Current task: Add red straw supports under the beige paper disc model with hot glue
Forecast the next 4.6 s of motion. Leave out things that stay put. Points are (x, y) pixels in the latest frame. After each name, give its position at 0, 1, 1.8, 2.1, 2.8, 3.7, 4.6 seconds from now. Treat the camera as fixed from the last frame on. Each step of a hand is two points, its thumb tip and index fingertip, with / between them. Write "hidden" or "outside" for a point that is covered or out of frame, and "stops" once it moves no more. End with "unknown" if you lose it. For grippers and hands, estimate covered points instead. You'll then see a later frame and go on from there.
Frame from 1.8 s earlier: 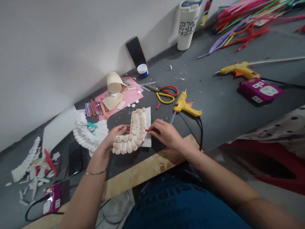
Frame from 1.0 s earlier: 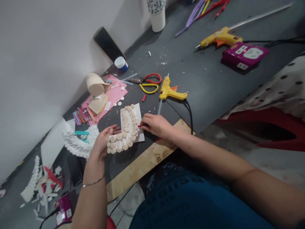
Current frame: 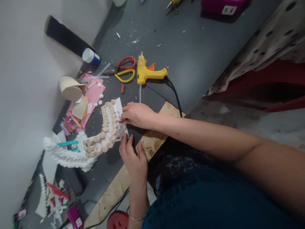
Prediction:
beige paper disc model on white base: (108, 132) (107, 131) (105, 129) (104, 129) (103, 125) stops
short red straw piece: (121, 122) (120, 123) (118, 124) (118, 124) (115, 125) (115, 128) (115, 127)
left hand: (139, 143)/(133, 135) (139, 143)/(133, 135) (139, 143)/(131, 135) (136, 145)/(126, 137) (116, 137)/(115, 133) (117, 131)/(117, 131) (116, 133)/(116, 130)
right hand: (123, 121)/(124, 122) (124, 123)/(123, 123) (122, 124)/(121, 124) (120, 125)/(122, 124) (118, 126)/(119, 125) stops

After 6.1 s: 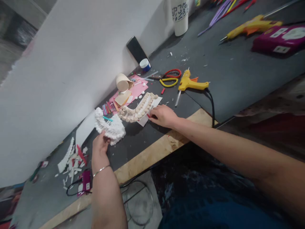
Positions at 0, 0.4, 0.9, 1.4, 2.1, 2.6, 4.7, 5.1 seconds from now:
left hand: (106, 130)/(106, 131) (107, 129)/(108, 126) (115, 132)/(112, 131) (106, 129)/(106, 122) (102, 129)/(96, 123) (140, 134)/(140, 130) (142, 122)/(142, 121) (142, 123)/(142, 120)

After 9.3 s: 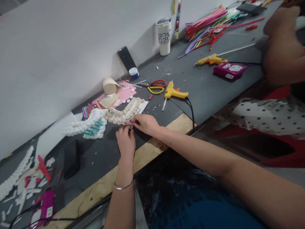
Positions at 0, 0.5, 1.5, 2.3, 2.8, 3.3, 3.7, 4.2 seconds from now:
short red straw piece: (132, 122) (133, 122) (133, 123) (134, 131) (125, 131) (129, 125) (129, 116) (135, 116)
scissors with red and yellow handles: (152, 87) (152, 87) (152, 87) (152, 87) (149, 88) (153, 101) (158, 121) (158, 121)
left hand: (131, 130)/(133, 126) (132, 130)/(133, 126) (129, 132)/(131, 129) (132, 134)/(134, 130) (126, 130)/(130, 133) (130, 125)/(130, 128) (130, 118)/(129, 122) (135, 117)/(135, 123)
right hand: (135, 123)/(135, 124) (135, 123)/(135, 123) (135, 125)/(136, 126) (137, 122)/(146, 126) (154, 91)/(153, 87) unknown

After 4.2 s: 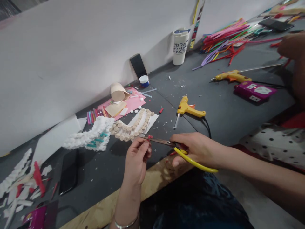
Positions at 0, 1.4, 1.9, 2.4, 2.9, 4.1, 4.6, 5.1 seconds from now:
short red straw piece: (149, 138) (155, 137) (156, 137) (158, 137) (162, 141) (136, 142) stops
scissors with red and yellow handles: (176, 148) (180, 146) (181, 147) (183, 147) (186, 151) (163, 103) (165, 101) (165, 101)
left hand: (150, 140)/(148, 146) (156, 139)/(154, 146) (157, 139)/(155, 147) (160, 139)/(157, 145) (163, 142)/(162, 145) (141, 142)/(139, 142) (140, 140)/(139, 140) (140, 140)/(138, 139)
right hand: (167, 163)/(179, 150) (172, 163)/(179, 148) (173, 163)/(183, 150) (174, 161)/(184, 151) (175, 155)/(185, 156) (167, 102)/(162, 98) (153, 110)/(144, 109) (151, 122)/(142, 121)

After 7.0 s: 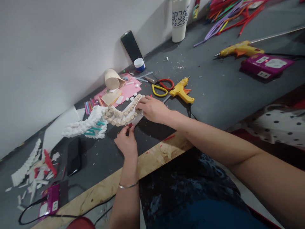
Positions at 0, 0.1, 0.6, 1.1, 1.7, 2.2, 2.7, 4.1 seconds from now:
short red straw piece: (130, 127) (130, 127) (130, 126) (130, 126) (129, 126) (130, 127) (130, 133) (133, 149)
scissors with red and yellow handles: (159, 86) (159, 86) (159, 86) (159, 86) (159, 86) (153, 87) (154, 58) (156, 154)
left hand: (132, 126)/(131, 125) (132, 126)/(131, 125) (132, 126)/(131, 125) (132, 126)/(131, 125) (130, 126)/(129, 125) (131, 127)/(130, 127) (132, 135)/(132, 131) (132, 152)/(137, 150)
right hand: (143, 110)/(137, 110) (143, 110)/(137, 110) (143, 109)/(137, 111) (143, 110)/(137, 110) (176, 77)/(180, 83) (157, 90)/(158, 86) (152, 66)/(150, 61) (150, 179)/(161, 152)

